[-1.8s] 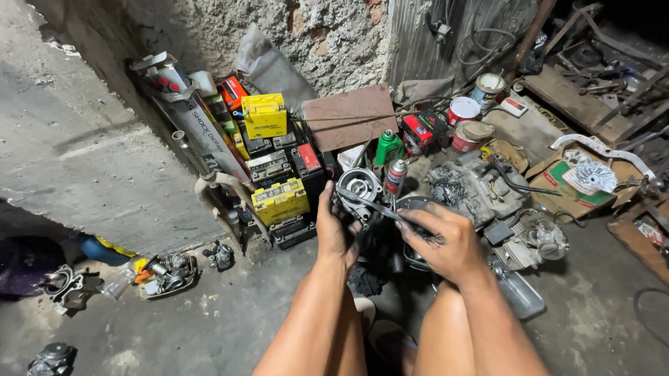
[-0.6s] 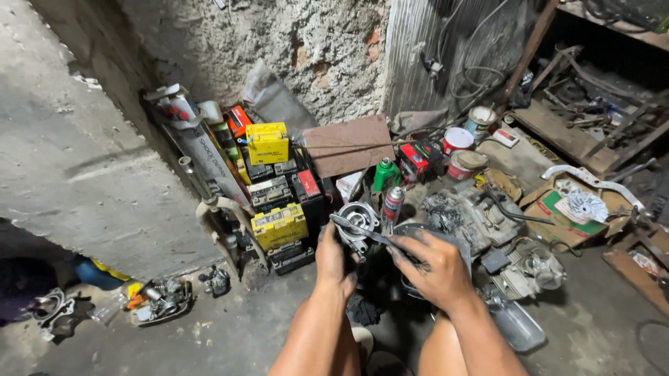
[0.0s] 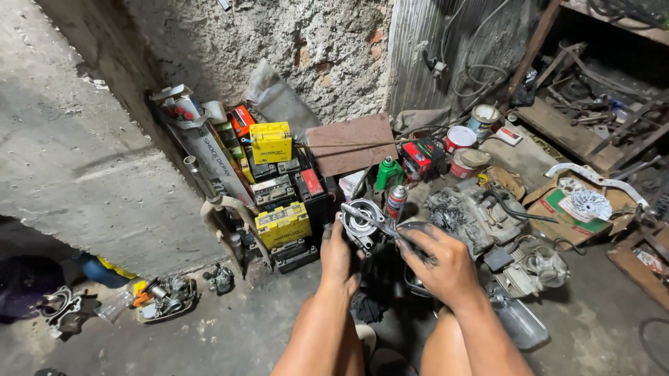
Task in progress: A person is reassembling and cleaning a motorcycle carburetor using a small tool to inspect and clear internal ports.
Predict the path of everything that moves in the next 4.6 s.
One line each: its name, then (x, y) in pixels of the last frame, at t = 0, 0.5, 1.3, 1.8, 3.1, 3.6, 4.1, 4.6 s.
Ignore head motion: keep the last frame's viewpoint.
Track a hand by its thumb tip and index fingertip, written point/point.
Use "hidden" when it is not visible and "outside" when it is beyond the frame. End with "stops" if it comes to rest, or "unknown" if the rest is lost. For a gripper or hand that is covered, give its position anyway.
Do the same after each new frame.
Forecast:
silver metal carburetor body: (362, 223) (361, 219) (354, 205) (357, 204) (354, 190) (357, 199) (358, 203) (364, 202)
green and black handled toothbrush: (389, 231) (389, 229) (397, 237) (384, 216) (416, 214) stops
left hand: (343, 209)/(345, 221) (342, 210)/(346, 222) (331, 202)/(332, 214) (337, 202)/(343, 211) (366, 201)/(333, 186) (378, 213)/(333, 186) (382, 224)/(336, 184) (391, 223)/(345, 182)
right hand: (398, 243)/(396, 236) (400, 242)/(399, 234) (405, 248)/(407, 243) (393, 231)/(391, 219) (410, 223)/(412, 213) (422, 234)/(420, 226) (418, 230)/(417, 221) (423, 231)/(424, 223)

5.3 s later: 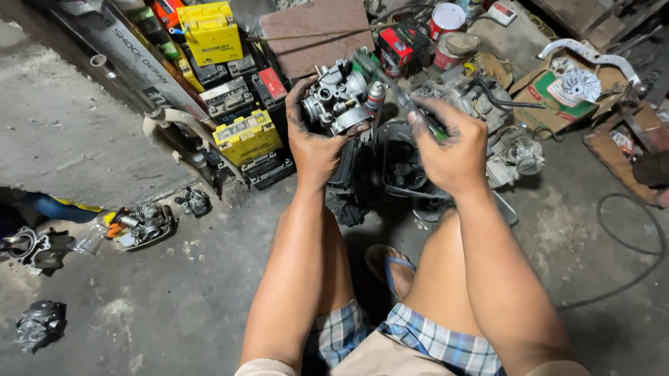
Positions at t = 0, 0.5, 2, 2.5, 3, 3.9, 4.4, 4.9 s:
silver metal carburetor body: (336, 100) (341, 105) (361, 122) (359, 122) (355, 118) (327, 116) (325, 112) (346, 114)
green and black handled toothbrush: (406, 100) (389, 102) (404, 98) (403, 96) (404, 90) hidden hidden hidden
left hand: (369, 123)/(307, 76) (372, 126)/(311, 78) (384, 146)/(343, 88) (387, 154)/(349, 94) (381, 150)/(339, 91) (309, 86)/(320, 93) (306, 84)/(325, 93) (327, 96)/(344, 102)
right hand: (416, 116)/(409, 103) (404, 117)/(403, 108) (436, 101)/(423, 96) (449, 103)/(424, 87) (451, 100)/(427, 80) (350, 166)/(361, 167) (347, 168)/(360, 164) (393, 98)/(389, 90)

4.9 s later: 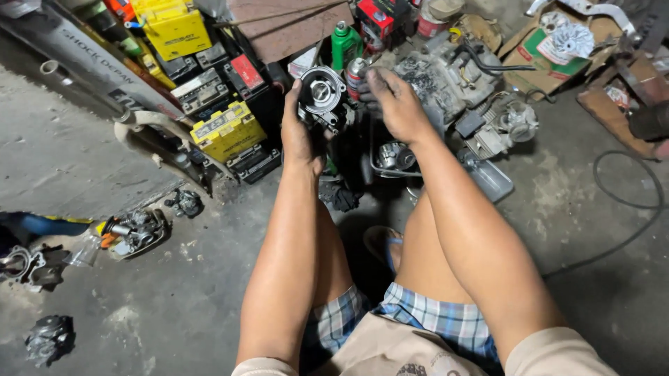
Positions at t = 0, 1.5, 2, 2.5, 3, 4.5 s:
silver metal carburetor body: (323, 98) (357, 93) (310, 87) (306, 85) (309, 85) (325, 77)
left hand: (300, 82)/(320, 86) (393, 125)/(326, 65) (345, 95)/(293, 84) (343, 86)/(294, 84) (346, 88)/(297, 84) (366, 93)/(308, 73)
right hand: (371, 76)/(368, 67) (371, 75)/(377, 82) (361, 100)/(361, 98) (355, 130)/(358, 122) (354, 126)/(351, 118) (409, 122)/(404, 110)

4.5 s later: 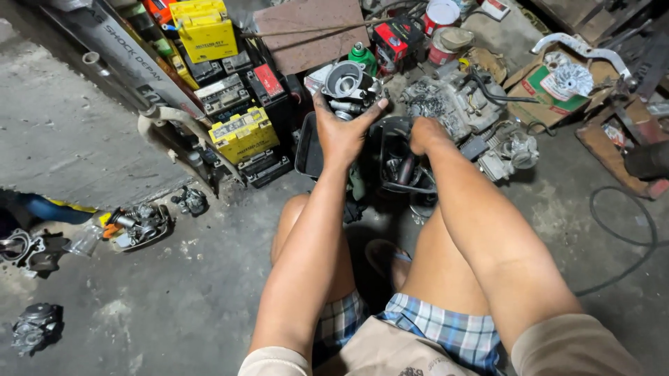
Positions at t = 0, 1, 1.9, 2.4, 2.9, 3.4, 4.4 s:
silver metal carburetor body: (349, 89) (343, 88) (332, 86) (338, 87) (359, 98) (367, 110) (362, 105)
dark green rag: (356, 182) (356, 182) (363, 163) (398, 79) (399, 66) (381, 85) (401, 90)
left hand: (386, 107)/(332, 84) (380, 108)/(323, 83) (362, 91)/(319, 82) (351, 96)/(312, 87) (375, 121)/(336, 77) (367, 126)/(354, 86) (366, 123)/(347, 87)
right hand: (419, 140)/(414, 129) (361, 148)/(367, 140) (382, 115)/(384, 107) (412, 73)/(423, 60) (402, 78)/(414, 56) (380, 92)/(381, 68) (399, 82)/(410, 67)

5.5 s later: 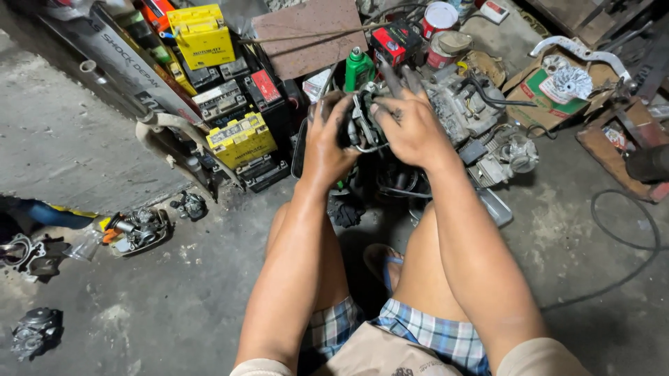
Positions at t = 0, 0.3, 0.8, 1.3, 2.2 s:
silver metal carburetor body: (365, 120) (365, 121) (353, 108) (358, 112) (363, 116)
dark green rag: (380, 110) (387, 121) (390, 104) (375, 96) (376, 102)
left hand: (363, 136)/(356, 96) (366, 133)/(357, 96) (357, 128)/(337, 85) (360, 129)/(349, 91) (357, 131)/(350, 93)
right hand: (373, 111)/(365, 102) (383, 119)/(371, 116) (393, 94)/(388, 88) (363, 104)/(367, 92) (368, 118)/(370, 115)

